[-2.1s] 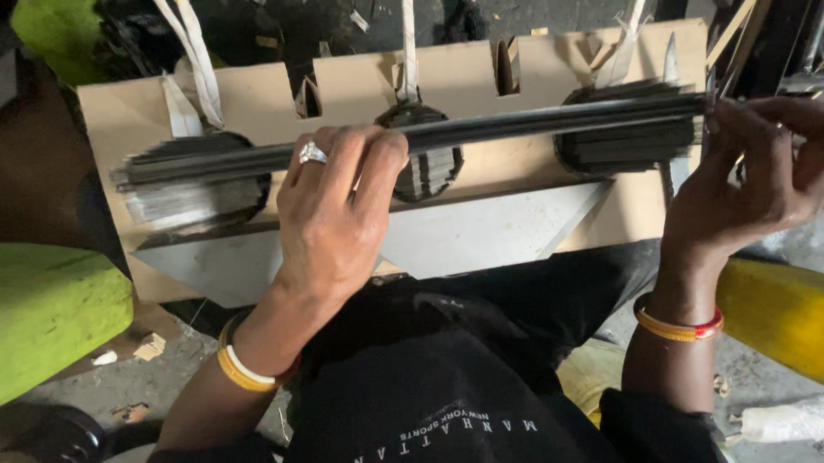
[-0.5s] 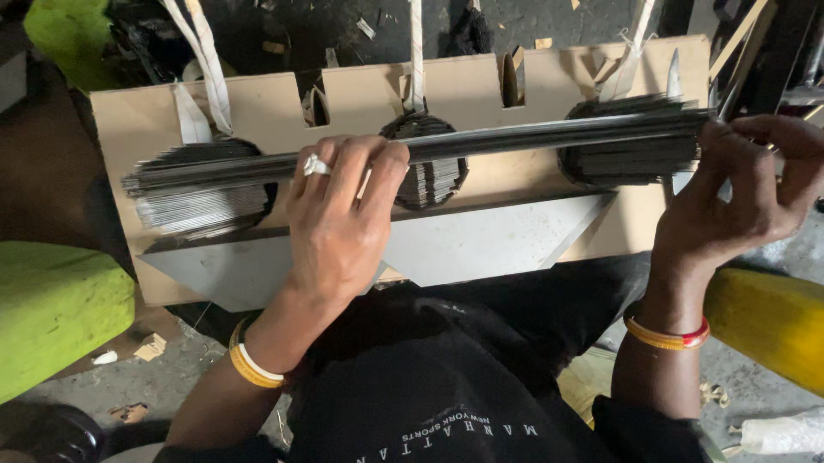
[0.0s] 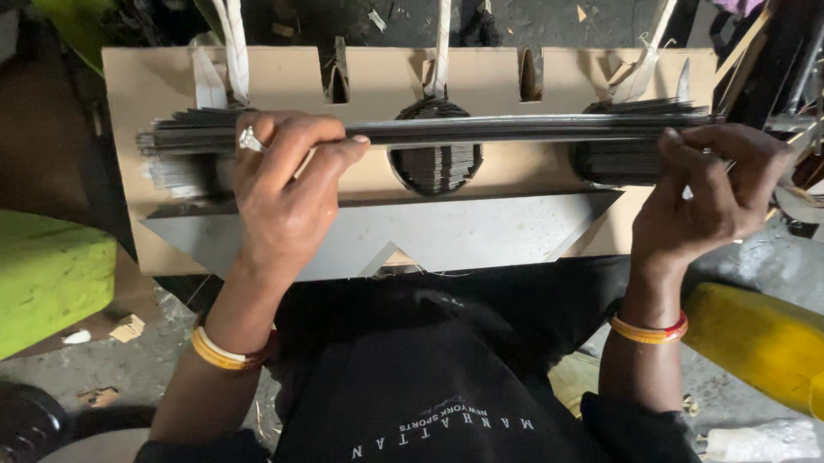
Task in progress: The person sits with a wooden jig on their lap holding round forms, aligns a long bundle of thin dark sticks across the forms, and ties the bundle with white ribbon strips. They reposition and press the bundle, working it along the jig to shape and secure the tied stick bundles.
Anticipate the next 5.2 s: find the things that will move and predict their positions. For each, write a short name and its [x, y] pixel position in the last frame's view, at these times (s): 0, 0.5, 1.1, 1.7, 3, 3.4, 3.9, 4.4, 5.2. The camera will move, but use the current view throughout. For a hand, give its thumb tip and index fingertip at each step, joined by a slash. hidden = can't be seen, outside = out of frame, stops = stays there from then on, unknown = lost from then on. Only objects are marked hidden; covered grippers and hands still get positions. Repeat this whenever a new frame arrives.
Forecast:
thin grey notched metal sheet: [389, 226] [389, 226] [389, 226] [389, 226] [397, 225] [384, 155] [383, 168] [392, 154] [389, 140]
left hand: [358, 141]/[356, 148] [338, 138]/[335, 154] [340, 171]/[343, 162] [279, 145]/[280, 146] [315, 241]/[324, 212] [134, 144]/[112, 152] [97, 140]/[82, 158] [113, 135]/[100, 151] [104, 133]/[100, 150]
right hand: [665, 140]/[661, 146] [633, 135]/[640, 147] [645, 152]/[632, 142] [640, 145]/[622, 133] [480, 237]/[492, 225] [488, 190]/[494, 174] [486, 181]/[477, 171] [491, 162]/[494, 150] [455, 158]/[468, 130]

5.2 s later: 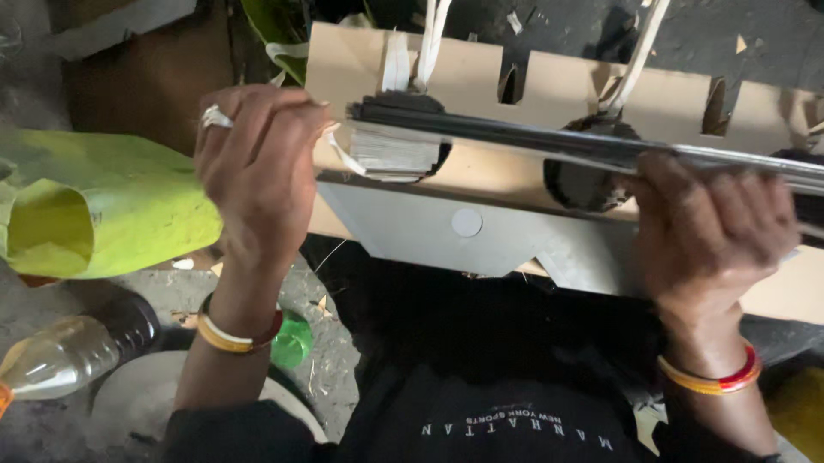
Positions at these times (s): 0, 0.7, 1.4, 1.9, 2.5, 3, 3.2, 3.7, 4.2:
thin grey notched metal sheet: [566, 156] [611, 162] [611, 164] [609, 163] hidden hidden hidden hidden hidden
grey notched metal sheet with round sticker: [536, 239] [536, 239] [536, 239] [536, 239] [537, 240] [550, 249] [546, 259] [657, 214] [642, 193]
left hand: [319, 107]/[315, 122] [344, 148]/[343, 155] [387, 138]/[375, 155] [394, 138]/[387, 149] [516, 277]/[519, 207] [521, 273]/[525, 219] [495, 261]/[510, 245] [618, 196]/[713, 188] [628, 182]/[715, 179]
right hand: [626, 185]/[653, 160] [694, 172]/[713, 178] [729, 186]/[716, 180] [709, 185]/[713, 185] [569, 281]/[597, 227] [559, 280]/[612, 229] [621, 283]/[645, 262] outside outside

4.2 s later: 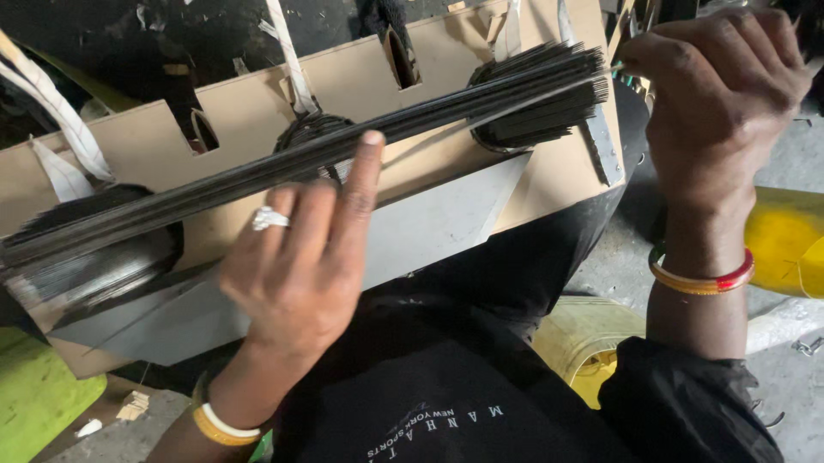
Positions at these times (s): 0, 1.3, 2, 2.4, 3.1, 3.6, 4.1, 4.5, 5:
grey notched metal sheet with round sticker: [348, 174] [330, 152] [320, 155] [320, 154] hidden hidden hidden hidden hidden
thin grey notched metal sheet: [373, 234] [373, 234] [373, 234] [373, 234] [268, 279] [241, 274] [159, 229] [202, 197] [237, 181]
left hand: [324, 172]/[372, 139] [260, 170]/[247, 173] [227, 189]/[230, 200] [231, 186]/[226, 207] [323, 293]/[265, 229] [166, 292]/[152, 275] outside outside/[2, 280] [30, 286]/[29, 283]
right hand: [665, 59]/[630, 55] [592, 86]/[583, 89] [554, 76]/[557, 90] [548, 70]/[552, 87] [356, 276]/[333, 212] [411, 232]/[423, 214] [365, 192]/[379, 172] [371, 156]/[382, 134] [368, 143]/[376, 136]

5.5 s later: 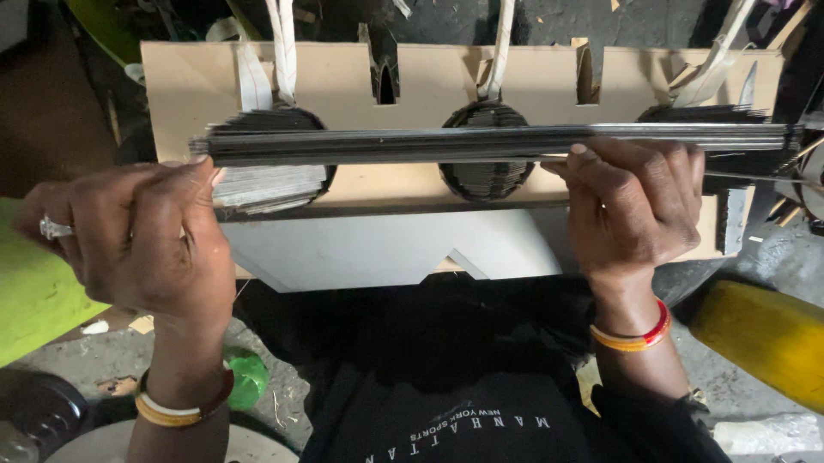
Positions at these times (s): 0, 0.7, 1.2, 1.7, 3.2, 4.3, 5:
thin grey notched metal sheet: [451, 233] [451, 233] [451, 233] [451, 233] [439, 248] [519, 194] [476, 162]
left hand: [202, 181]/[207, 184] [221, 168]/[226, 178] [245, 164]/[257, 167] [256, 155]/[259, 167] [378, 275]/[400, 261] [517, 185]/[572, 162] [485, 169]/[494, 152]
right hand: [576, 143]/[580, 165] [577, 146]/[576, 156] [596, 150]/[588, 152] [588, 153]/[592, 155] [505, 275]/[510, 254] outside/[819, 167] [778, 180]/[776, 165]

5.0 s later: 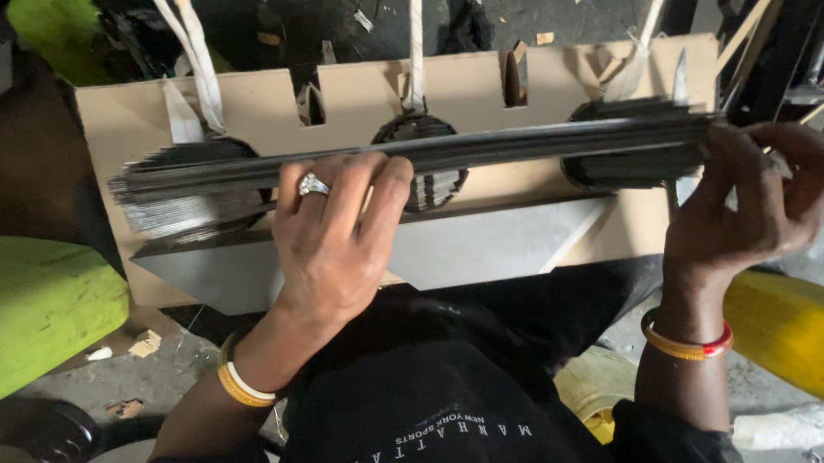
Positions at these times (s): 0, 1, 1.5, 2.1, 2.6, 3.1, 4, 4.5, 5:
thin grey notched metal sheet: [393, 247] [393, 247] [393, 247] [393, 247] [392, 230] [402, 228] [393, 178] [390, 174] [413, 168]
left hand: [396, 179]/[398, 162] [279, 174]/[289, 176] [277, 175]/[276, 188] [367, 267]/[339, 208] [368, 288]/[337, 223] [278, 259]/[277, 237] [92, 194]/[84, 201] [91, 180]/[84, 193] [120, 206]/[108, 213]
right hand: [719, 164]/[713, 149] [646, 151]/[636, 155] [617, 147]/[612, 157] [475, 244]/[480, 221] [409, 277]/[406, 216] [475, 249]/[484, 235] [456, 185]/[452, 176] [438, 188]/[438, 168] [457, 169]/[468, 162]

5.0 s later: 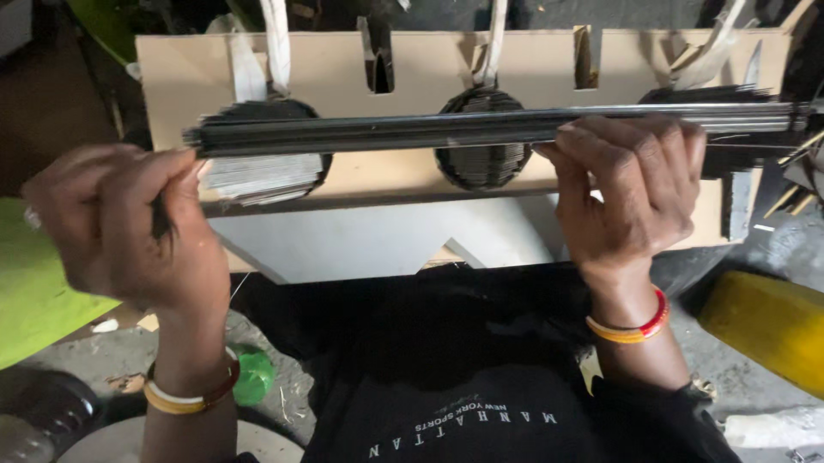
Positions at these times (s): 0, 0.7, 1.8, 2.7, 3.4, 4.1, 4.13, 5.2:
thin grey notched metal sheet: [448, 223] [448, 223] [448, 223] [452, 223] [465, 251] [550, 163] [553, 154] [484, 150]
left hand: [194, 161]/[184, 168] [247, 155]/[247, 171] [292, 148]/[293, 144] [426, 266]/[404, 207] [416, 265]/[415, 246] [527, 159]/[583, 134] [528, 156]/[584, 131] [459, 149]/[470, 143]
right hand: [550, 143]/[569, 135] [582, 132]/[578, 137] [577, 157]/[578, 141] [469, 259]/[501, 194] [488, 257]/[506, 233] outside outside [768, 155]/[771, 129]

